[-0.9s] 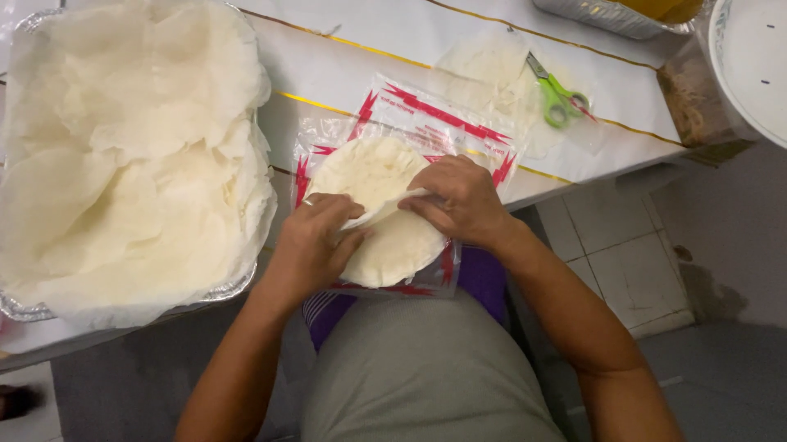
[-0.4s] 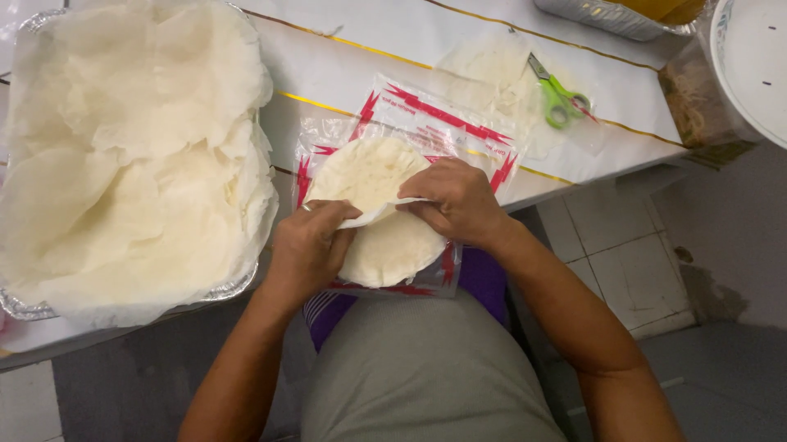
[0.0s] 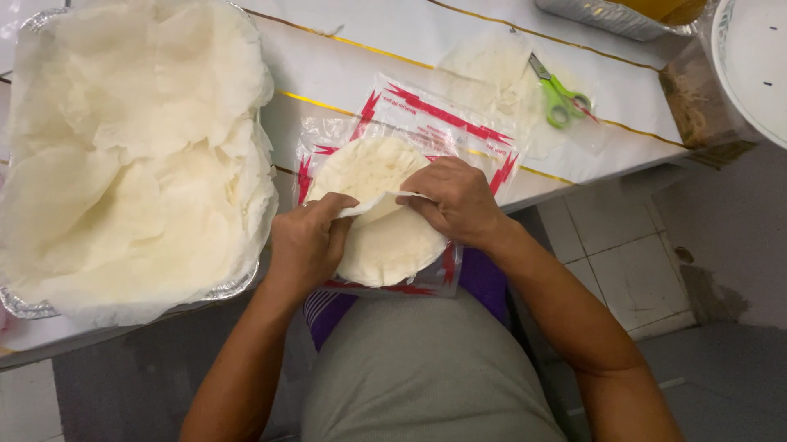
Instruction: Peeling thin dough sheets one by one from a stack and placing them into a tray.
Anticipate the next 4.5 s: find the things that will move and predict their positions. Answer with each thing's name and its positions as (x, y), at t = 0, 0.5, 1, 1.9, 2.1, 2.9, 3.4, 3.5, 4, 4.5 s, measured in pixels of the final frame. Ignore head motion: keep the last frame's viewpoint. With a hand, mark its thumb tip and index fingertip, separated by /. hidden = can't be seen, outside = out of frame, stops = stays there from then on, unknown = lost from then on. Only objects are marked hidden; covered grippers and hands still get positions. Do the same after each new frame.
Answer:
left hand: (345, 215)/(352, 210) (343, 207)/(348, 202) (341, 203)/(347, 196) (341, 197)/(346, 192) (341, 196)/(345, 190) (342, 193)/(344, 187) (351, 202)/(345, 197) (353, 203)/(347, 198) (348, 206)/(348, 198) (347, 204)/(347, 196)

